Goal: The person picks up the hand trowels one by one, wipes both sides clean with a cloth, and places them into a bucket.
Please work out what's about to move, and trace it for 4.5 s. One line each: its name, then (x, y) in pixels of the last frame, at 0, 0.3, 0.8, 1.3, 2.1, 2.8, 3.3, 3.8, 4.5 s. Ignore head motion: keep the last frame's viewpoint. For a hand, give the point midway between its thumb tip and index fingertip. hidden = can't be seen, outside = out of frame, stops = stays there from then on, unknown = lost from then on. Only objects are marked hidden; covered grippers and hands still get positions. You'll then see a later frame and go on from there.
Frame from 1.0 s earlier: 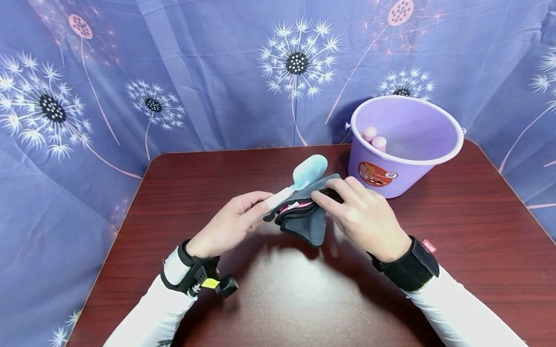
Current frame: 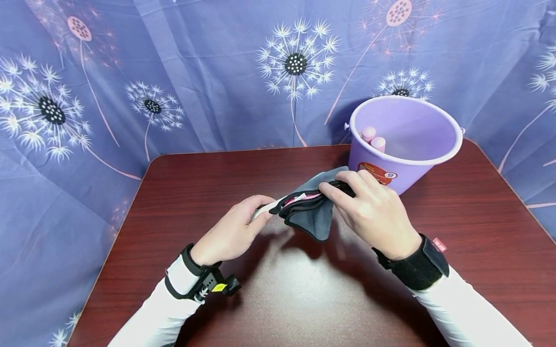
light blue hand trowel with white handle: (273, 204) (275, 201) (283, 193) (277, 191) (281, 189) (289, 191) (292, 193) (287, 196) (281, 195)
folded dark gray cloth: (312, 205) (314, 202) (324, 194) (328, 189) (320, 197) (305, 214) (301, 223) (307, 216) (321, 197)
left hand: (279, 210) (277, 208) (264, 205) (252, 206) (259, 205) (272, 208) (275, 209) (271, 212) (257, 208)
right hand: (333, 189) (338, 185) (347, 177) (351, 173) (340, 184) (323, 199) (321, 201) (332, 191) (346, 178)

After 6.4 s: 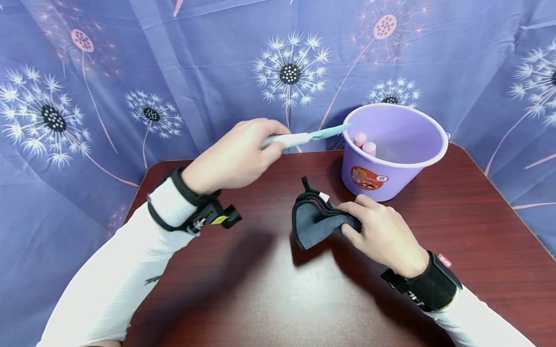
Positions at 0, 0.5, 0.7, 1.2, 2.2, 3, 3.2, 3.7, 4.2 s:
light blue hand trowel with white handle: (311, 136) (360, 116) (366, 118) (361, 130) (357, 130) (353, 133) stops
folded dark gray cloth: (319, 219) (315, 236) (315, 239) (312, 245) (312, 247) (320, 219) (320, 209) (324, 197) (321, 193)
left hand: (290, 145) (346, 112) (354, 110) (359, 115) (362, 126) (330, 117) (316, 120) (284, 142) (262, 171)
right hand: (345, 217) (340, 230) (340, 234) (338, 240) (337, 243) (345, 217) (345, 209) (346, 197) (345, 196)

